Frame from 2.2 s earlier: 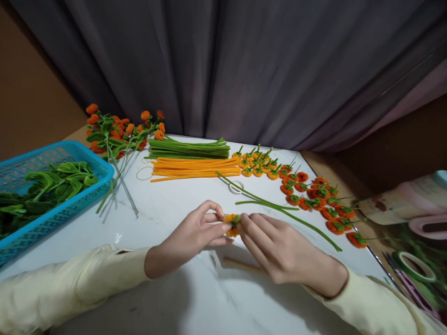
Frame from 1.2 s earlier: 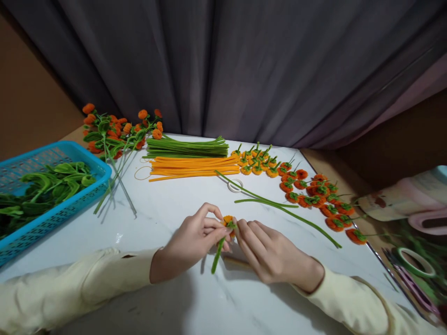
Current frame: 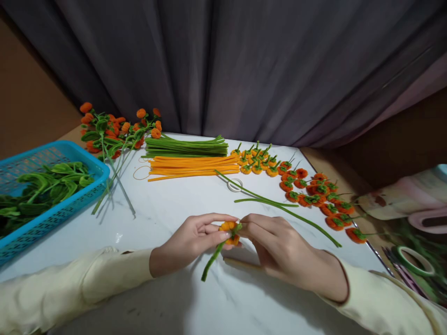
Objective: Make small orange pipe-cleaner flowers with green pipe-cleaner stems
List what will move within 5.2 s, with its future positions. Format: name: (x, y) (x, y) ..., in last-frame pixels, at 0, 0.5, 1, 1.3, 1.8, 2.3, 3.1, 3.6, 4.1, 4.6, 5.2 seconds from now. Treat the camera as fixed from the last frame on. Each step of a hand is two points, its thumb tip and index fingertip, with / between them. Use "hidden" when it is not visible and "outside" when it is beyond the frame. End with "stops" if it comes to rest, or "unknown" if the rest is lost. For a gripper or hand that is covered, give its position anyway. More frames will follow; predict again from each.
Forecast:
orange pipe-cleaner flower with green stem: (230, 233) (232, 230) (227, 225) (229, 228) (227, 231) (230, 232) (228, 224) (229, 233) (230, 236) (227, 225) (224, 218)
left hand: (233, 234)/(237, 221) (230, 234)/(229, 238) (219, 238)/(235, 248) (229, 231)/(233, 214) (231, 225)/(240, 227) (235, 228)/(239, 225) (227, 221)/(228, 214) (232, 230)/(229, 227) (234, 225)/(229, 225) (230, 218)/(233, 216) (221, 217)/(226, 202)
right hand: (246, 236)/(240, 244) (244, 244)/(241, 248) (248, 237)/(237, 244) (236, 228)/(239, 238) (238, 252)/(234, 232) (245, 247)/(234, 231) (236, 234)/(234, 218) (234, 235)/(227, 230) (235, 237)/(230, 234) (251, 211)/(237, 220) (251, 207)/(243, 214)

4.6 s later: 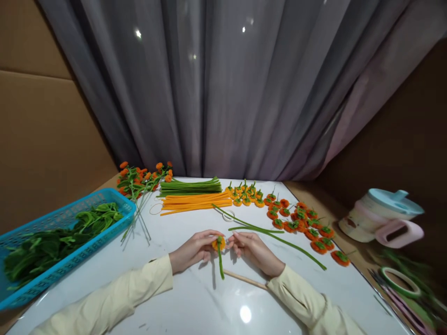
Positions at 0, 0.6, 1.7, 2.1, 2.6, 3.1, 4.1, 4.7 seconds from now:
orange pipe-cleaner flower with green stem: (219, 244) (217, 239) (214, 235) (214, 235) (216, 236) (215, 230) (220, 237) (220, 237)
wooden stick: (247, 280) (247, 280) (247, 280) (247, 280) (247, 280) (236, 267) (248, 246) (245, 236)
left hand: (220, 237)/(223, 237) (214, 237)/(219, 227) (211, 234)/(215, 230) (210, 235)/(214, 230) (213, 236)/(217, 229) (216, 233)/(214, 225) (219, 236)/(224, 233) (219, 236)/(223, 233)
right hand: (234, 231)/(227, 241) (235, 229)/(231, 236) (235, 233)/(237, 245) (235, 233)/(238, 244) (229, 247)/(234, 262) (245, 274)/(236, 273) (234, 232)/(230, 230) (237, 232)/(234, 229)

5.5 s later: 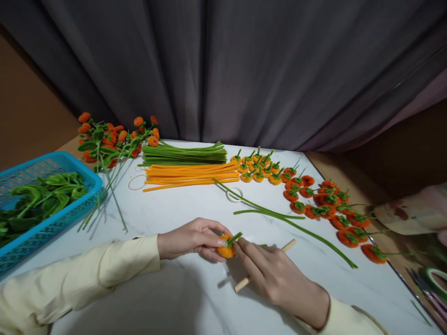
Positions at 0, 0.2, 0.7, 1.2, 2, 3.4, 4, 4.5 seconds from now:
orange pipe-cleaner flower with green stem: (226, 246) (227, 250) (229, 264) (227, 264) (223, 261) (230, 259) (223, 223) (222, 226)
wooden stick: (265, 265) (267, 263) (274, 277) (263, 281) (273, 251) (277, 265) (279, 267) (267, 281)
left hand: (229, 243)/(231, 237) (230, 248)/(232, 242) (227, 273)/(233, 259) (229, 268)/(231, 256) (225, 253)/(229, 250) (227, 253)/(236, 251) (225, 229)/(227, 215) (225, 231)/(227, 221)
right hand: (250, 265)/(233, 248) (253, 257)/(235, 254) (240, 277)/(247, 288) (252, 280)/(252, 294) (247, 250)/(254, 278) (256, 257)/(255, 273) (252, 238)/(242, 238) (237, 238)/(235, 261)

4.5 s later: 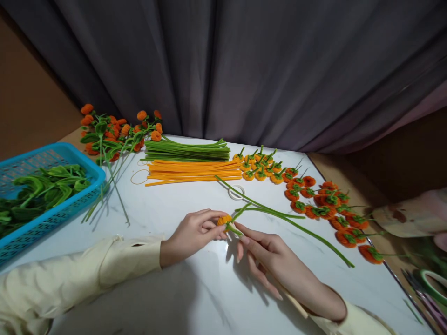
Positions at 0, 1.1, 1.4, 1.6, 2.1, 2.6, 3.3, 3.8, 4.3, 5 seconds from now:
orange pipe-cleaner flower with green stem: (225, 222) (226, 234) (228, 226) (226, 228) (225, 232) (224, 240) (221, 229) (224, 217) (218, 211) (222, 224)
wooden stick: (272, 275) (257, 254) (255, 250) (254, 250) (252, 247) (250, 246) (248, 244) (249, 238) (251, 232) hidden
left hand: (227, 227)/(229, 218) (230, 235)/(234, 235) (232, 235)/(240, 220) (230, 232)/(239, 225) (229, 233)/(239, 233) (227, 238)/(239, 239) (231, 239)/(242, 224) (225, 221)/(224, 232) (221, 211)/(222, 220) (221, 219)/(219, 226)
right hand: (240, 234)/(237, 256) (240, 246)/(243, 262) (239, 241)/(226, 223) (236, 239)/(224, 225) (242, 244)/(238, 258) (236, 245)/(227, 250) (244, 242)/(228, 248) (254, 241)/(225, 218) (244, 226)/(232, 212) (248, 238)/(235, 229)

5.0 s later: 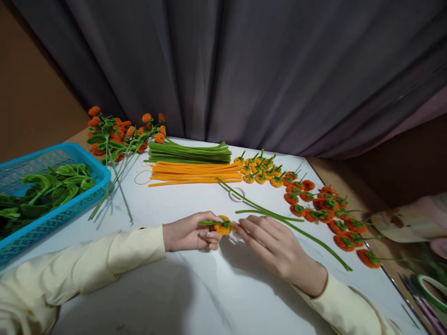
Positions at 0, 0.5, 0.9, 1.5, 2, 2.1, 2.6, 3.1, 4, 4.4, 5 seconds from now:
orange pipe-cleaner flower with green stem: (223, 225) (223, 228) (224, 230) (227, 235) (227, 229) (227, 231) (224, 235) (229, 232) (228, 235) (229, 241) (233, 243)
left hand: (222, 220)/(220, 227) (223, 221)/(215, 227) (226, 222)/(230, 223) (229, 229)/(227, 226) (226, 216)/(233, 217) (226, 214)/(238, 219) (228, 224)/(236, 231) (230, 229)/(238, 225) (230, 242)/(228, 235) (232, 235)/(228, 229) (234, 238)/(232, 234)
right hand: (249, 238)/(236, 230) (239, 242)/(232, 234) (241, 241)/(232, 233) (242, 244)/(235, 236) (243, 247)/(236, 236) (243, 248)/(237, 237) (242, 249)/(238, 240) (245, 238)/(240, 239) (233, 235)/(238, 247) (251, 243)/(234, 240) (248, 259)/(244, 248)

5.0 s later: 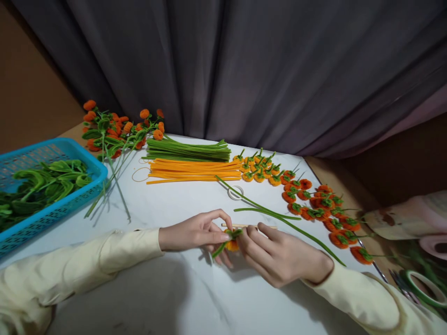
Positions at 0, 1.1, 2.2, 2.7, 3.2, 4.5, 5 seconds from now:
orange pipe-cleaner flower with green stem: (232, 240) (233, 228) (233, 228) (231, 230) (232, 231) (233, 218) (234, 221)
wooden stick: (241, 227) hidden hidden hidden hidden (260, 227) hidden
left hand: (233, 236)/(231, 231) (233, 227)/(229, 237) (233, 229)/(232, 219) (236, 231)/(227, 226) (233, 232)/(228, 228) (229, 228)/(226, 230) (227, 234)/(227, 238)
right hand: (247, 256)/(243, 245) (248, 251)/(242, 236) (251, 251)/(243, 242) (248, 249)/(242, 239) (262, 234)/(243, 240) (250, 241)/(232, 234) (252, 232)/(244, 241)

